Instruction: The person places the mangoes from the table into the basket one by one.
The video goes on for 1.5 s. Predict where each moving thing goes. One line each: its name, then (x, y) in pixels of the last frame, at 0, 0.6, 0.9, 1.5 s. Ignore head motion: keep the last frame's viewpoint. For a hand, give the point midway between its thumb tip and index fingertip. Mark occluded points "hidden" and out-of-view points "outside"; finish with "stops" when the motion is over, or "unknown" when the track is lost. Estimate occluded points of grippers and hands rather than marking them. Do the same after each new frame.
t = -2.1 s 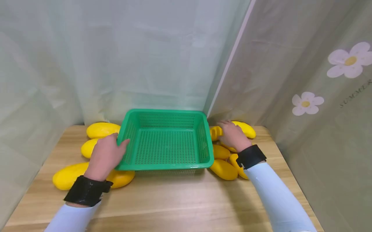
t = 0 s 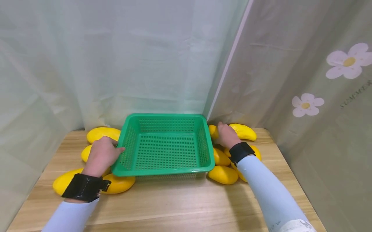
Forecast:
small orange-yellow mango: (215, 133) (219, 118) (208, 116) (180, 123)
right hand: (211, 135) (211, 121) (202, 119) (178, 127)

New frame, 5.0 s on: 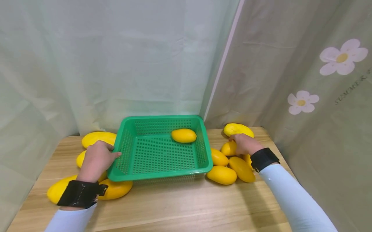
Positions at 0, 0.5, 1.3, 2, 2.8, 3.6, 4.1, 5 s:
small orange-yellow mango: (231, 148) (227, 145) (224, 138) (208, 123) (181, 135) (179, 144) (180, 148) (183, 150)
right hand: (228, 147) (222, 146) (220, 140) (203, 127) (180, 138) (178, 147) (178, 151) (179, 146)

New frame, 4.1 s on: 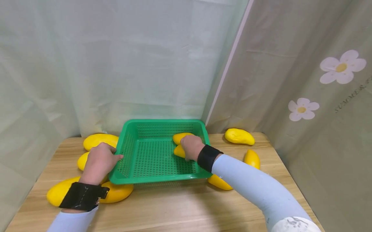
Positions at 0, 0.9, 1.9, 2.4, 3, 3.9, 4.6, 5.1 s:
small orange-yellow mango: (220, 162) (220, 162) (220, 162) (220, 162) (217, 160) (217, 149) (208, 130) (186, 151)
right hand: (179, 154) (180, 150) (214, 137) (210, 153) (205, 161) (211, 149) (202, 132) (180, 152)

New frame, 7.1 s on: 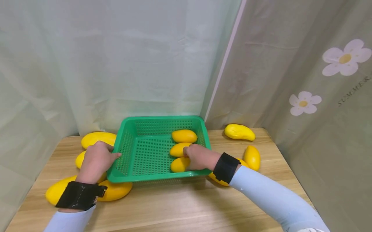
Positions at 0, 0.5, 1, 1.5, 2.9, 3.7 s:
long wrinkled yellow mango: (239, 132) (239, 132) (239, 132) (235, 129) (233, 134) (220, 129)
right hand: (179, 163) (185, 140) (211, 119) (225, 127) (229, 135) (216, 129)

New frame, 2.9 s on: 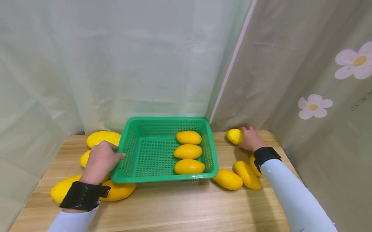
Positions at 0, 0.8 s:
long wrinkled yellow mango: (238, 137) (226, 131)
right hand: (234, 137) (221, 131)

